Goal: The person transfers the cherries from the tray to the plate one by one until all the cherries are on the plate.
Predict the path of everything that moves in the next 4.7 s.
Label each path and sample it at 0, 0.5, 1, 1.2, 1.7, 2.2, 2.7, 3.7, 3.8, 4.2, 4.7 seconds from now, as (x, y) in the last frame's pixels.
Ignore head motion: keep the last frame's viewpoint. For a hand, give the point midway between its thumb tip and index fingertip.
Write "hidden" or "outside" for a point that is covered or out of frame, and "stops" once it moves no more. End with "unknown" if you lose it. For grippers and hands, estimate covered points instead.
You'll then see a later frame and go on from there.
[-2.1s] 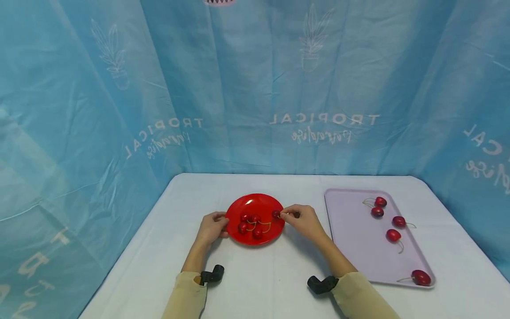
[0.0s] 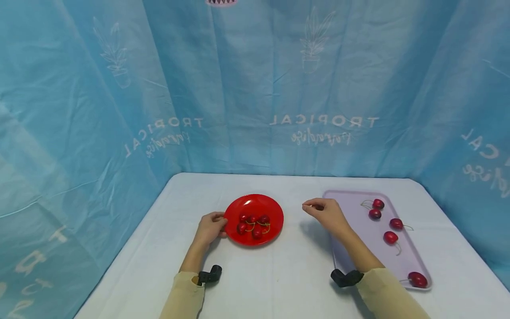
pair of cherries: (377, 209) (377, 209) (377, 209) (377, 209) (377, 209) (377, 209) (375, 209) (371, 210) (371, 209) (361, 207) (355, 205)
right hand: (305, 207) (322, 204) (339, 203) (344, 200) (360, 195) (366, 201) (368, 206) (369, 203) (370, 203) (367, 197) (360, 195)

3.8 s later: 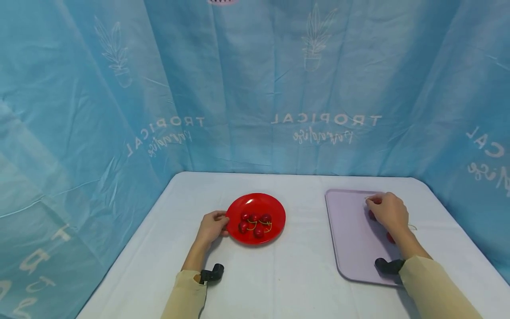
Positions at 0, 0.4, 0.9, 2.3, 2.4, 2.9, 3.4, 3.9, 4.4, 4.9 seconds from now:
pair of cherries: (374, 208) (364, 206) (356, 204) (317, 203) (314, 204) (296, 206) (280, 212) (274, 219) stops
right hand: (372, 202) (370, 196) (363, 194) (322, 195) (318, 196) (299, 198) (284, 204) (274, 211) (274, 214) (277, 218)

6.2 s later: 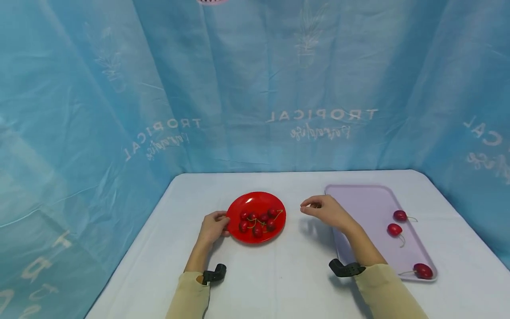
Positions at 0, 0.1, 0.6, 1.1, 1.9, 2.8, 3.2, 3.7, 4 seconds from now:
right hand: (302, 210) (306, 209) (327, 207) (346, 206) (366, 208) (396, 210) (413, 213) (418, 219) (419, 222)

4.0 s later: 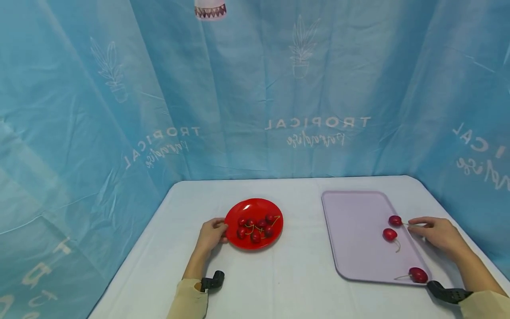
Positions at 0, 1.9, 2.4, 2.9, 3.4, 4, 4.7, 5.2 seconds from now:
dark red cherry: (395, 221) hidden (359, 209) (347, 208) (330, 204) (310, 206) (285, 206) (271, 208)

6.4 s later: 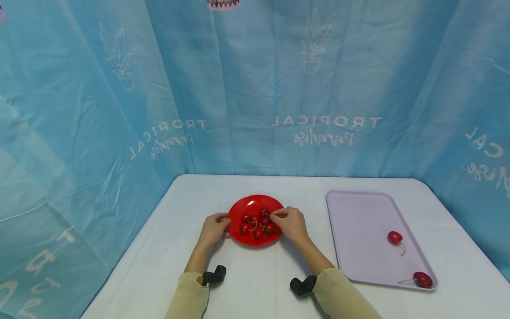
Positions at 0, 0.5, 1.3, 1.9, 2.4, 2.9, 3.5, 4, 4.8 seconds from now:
right hand: (273, 216) (281, 217) (304, 222) (320, 224) (338, 222) (358, 223) (390, 226) (410, 238) (408, 250)

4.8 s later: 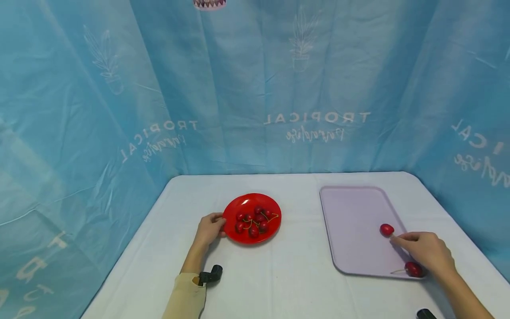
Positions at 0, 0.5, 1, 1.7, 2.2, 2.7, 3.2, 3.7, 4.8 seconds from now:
bright red cherry: (386, 229) (386, 232) (384, 229) (365, 221) (344, 218) (329, 219) (315, 219) (297, 220) (273, 222)
right hand: (399, 242) (400, 243) (399, 239) (377, 228) (355, 225) (341, 225) (326, 225) (308, 226) (282, 225)

